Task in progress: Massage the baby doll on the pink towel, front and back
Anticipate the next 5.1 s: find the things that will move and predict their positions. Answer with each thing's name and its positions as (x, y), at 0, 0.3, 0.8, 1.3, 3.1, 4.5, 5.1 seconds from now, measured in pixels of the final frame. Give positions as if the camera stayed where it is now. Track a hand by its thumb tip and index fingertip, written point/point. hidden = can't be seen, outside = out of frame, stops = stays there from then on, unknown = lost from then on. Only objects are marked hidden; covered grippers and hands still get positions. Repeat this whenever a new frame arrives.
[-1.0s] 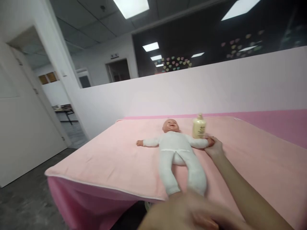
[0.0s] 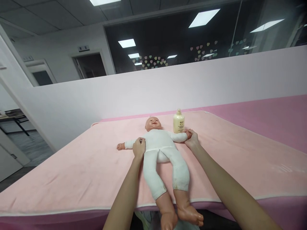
left hand: (143, 140)/(145, 140) (143, 140)/(145, 140) (143, 140)/(145, 140) (143, 140)/(145, 141) (128, 141)/(123, 140) (111, 146)/(122, 141) (117, 145)/(121, 144)
right hand: (186, 131)/(190, 131) (186, 131)/(190, 132) (186, 131)/(190, 132) (186, 131)/(190, 131) (187, 132)/(190, 132) (192, 129)/(192, 133) (192, 131)/(192, 132)

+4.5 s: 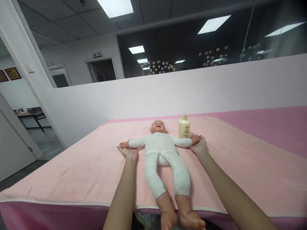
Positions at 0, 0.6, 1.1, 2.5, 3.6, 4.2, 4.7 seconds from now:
left hand: (117, 145)/(128, 141) (122, 145)/(127, 144) (127, 143)/(128, 141) (131, 144)/(118, 141) (144, 147)/(147, 145) (139, 143)/(135, 140) (137, 140)/(137, 136)
right hand: (198, 134)/(199, 138) (198, 136)/(199, 138) (199, 136)/(198, 137) (185, 135)/(188, 133) (187, 135)/(186, 131) (191, 132)/(191, 132) (202, 134)/(201, 136)

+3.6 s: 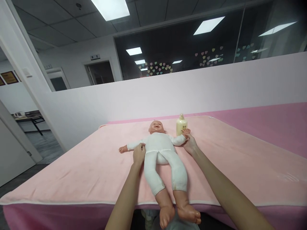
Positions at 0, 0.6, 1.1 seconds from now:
left hand: (143, 147)/(146, 146) (139, 143)/(134, 141) (137, 141)/(136, 137)
right hand: (184, 134)/(183, 131) (188, 131)/(188, 131) (198, 133)/(198, 134)

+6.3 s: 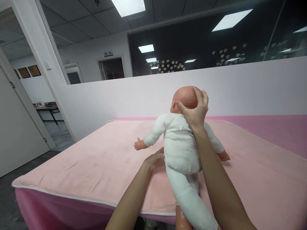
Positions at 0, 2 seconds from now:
baby doll in white bodysuit: (182, 147) (175, 151)
right hand: (178, 104)/(193, 88) (176, 115)/(183, 110)

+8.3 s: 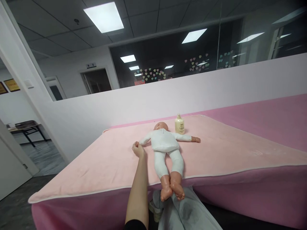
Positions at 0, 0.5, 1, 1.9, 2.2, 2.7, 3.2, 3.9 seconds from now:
left hand: (139, 145)/(137, 142) (139, 144)/(137, 142) (141, 144)/(140, 140) (150, 142)/(153, 138) stops

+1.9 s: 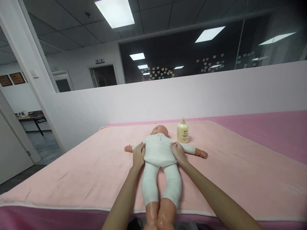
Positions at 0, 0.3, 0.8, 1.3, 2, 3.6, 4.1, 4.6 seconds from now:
right hand: (172, 146)/(171, 145) (172, 146)/(170, 146) (171, 146)/(170, 146) (171, 146)/(170, 146) (172, 146)/(170, 146) (172, 144)/(174, 142) (176, 144)/(180, 142) (176, 144)/(180, 143)

